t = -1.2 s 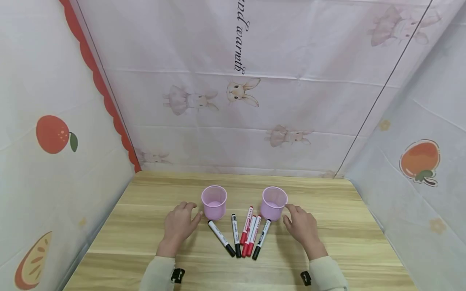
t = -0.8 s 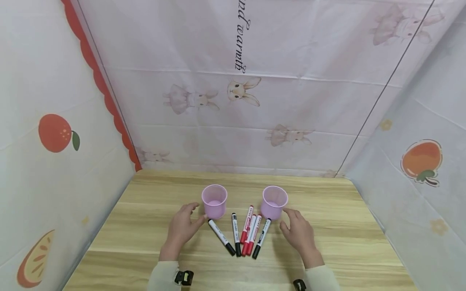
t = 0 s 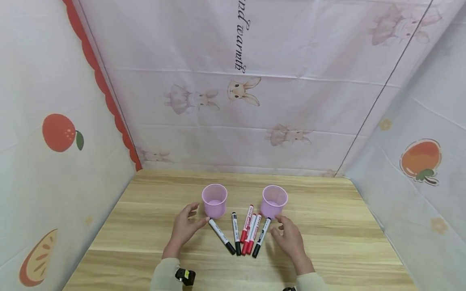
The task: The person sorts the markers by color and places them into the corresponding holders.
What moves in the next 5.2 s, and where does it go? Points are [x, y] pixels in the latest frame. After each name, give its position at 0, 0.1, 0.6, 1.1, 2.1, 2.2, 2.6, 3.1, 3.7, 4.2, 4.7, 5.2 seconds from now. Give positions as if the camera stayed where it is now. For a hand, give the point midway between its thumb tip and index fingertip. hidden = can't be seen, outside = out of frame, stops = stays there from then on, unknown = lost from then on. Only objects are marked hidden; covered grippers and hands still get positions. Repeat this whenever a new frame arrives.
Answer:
left hand: [200, 210] [199, 210] [197, 208] [199, 205] [206, 200] [206, 199] [207, 198] [209, 198] [208, 198] [209, 198] stops
right hand: [270, 222] [269, 222] [261, 224] [253, 223] [242, 222] [241, 223] [238, 224] [237, 223] [230, 224] [220, 227] [216, 230] [214, 232]

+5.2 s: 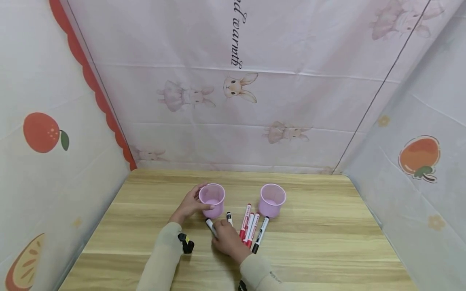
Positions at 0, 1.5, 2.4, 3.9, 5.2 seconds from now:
white marker with black cap: [217, 235] [222, 232] [228, 224] [231, 206] [231, 195]
right hand: [211, 232] [216, 229] [223, 222] [228, 203] [229, 191]

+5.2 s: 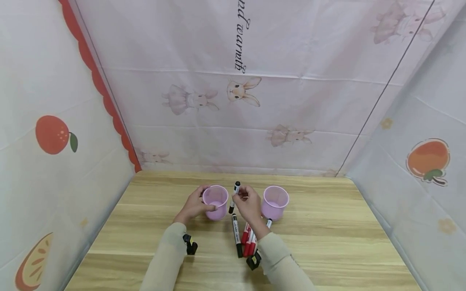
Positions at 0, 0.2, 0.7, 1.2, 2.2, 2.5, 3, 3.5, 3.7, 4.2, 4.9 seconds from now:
white marker with black cap: [234, 197] [235, 195] [235, 191] [232, 189] [227, 196] [226, 196] [225, 196] [224, 197] stops
right hand: [232, 193] [233, 191] [234, 188] [231, 187] [226, 194] [226, 194] [225, 193] [225, 194] [224, 194] stops

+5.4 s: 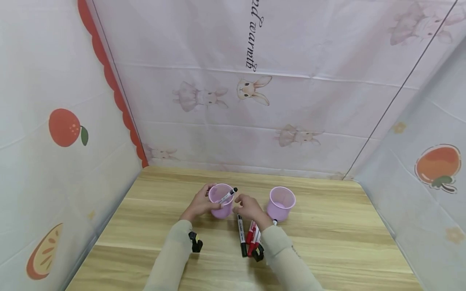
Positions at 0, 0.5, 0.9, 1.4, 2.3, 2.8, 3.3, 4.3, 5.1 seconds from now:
white marker with black cap: [242, 234] [242, 234] [242, 234] [242, 234] [242, 236] [242, 233] [240, 231] [241, 222] [242, 215]
right hand: [232, 205] [232, 213] [231, 216] [232, 223] [233, 222] [233, 217] [232, 215] [236, 206] [237, 201]

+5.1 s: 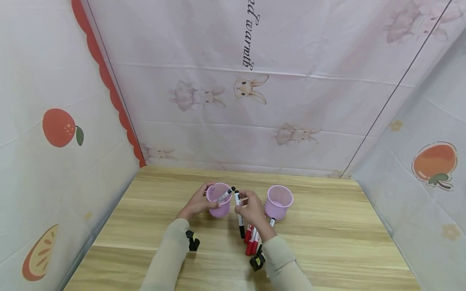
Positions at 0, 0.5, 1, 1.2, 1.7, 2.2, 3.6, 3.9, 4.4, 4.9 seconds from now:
white marker with black cap: [240, 214] [238, 204] [241, 197] [243, 195] [243, 190] [242, 187] [239, 188] [236, 190] [233, 192] [231, 194]
right hand: [235, 200] [237, 191] [240, 185] [242, 183] [244, 181] [244, 179] [242, 182] [240, 184] [238, 187] [235, 190]

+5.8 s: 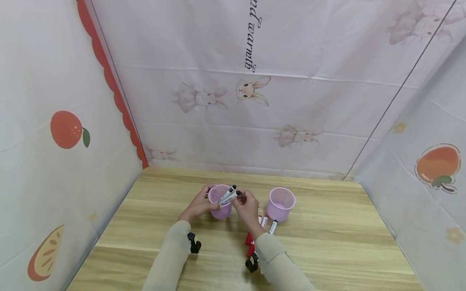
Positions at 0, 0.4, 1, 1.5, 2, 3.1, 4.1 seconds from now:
right hand: [232, 196] [232, 195] [230, 196] [233, 199] [231, 206] [235, 219] [249, 222]

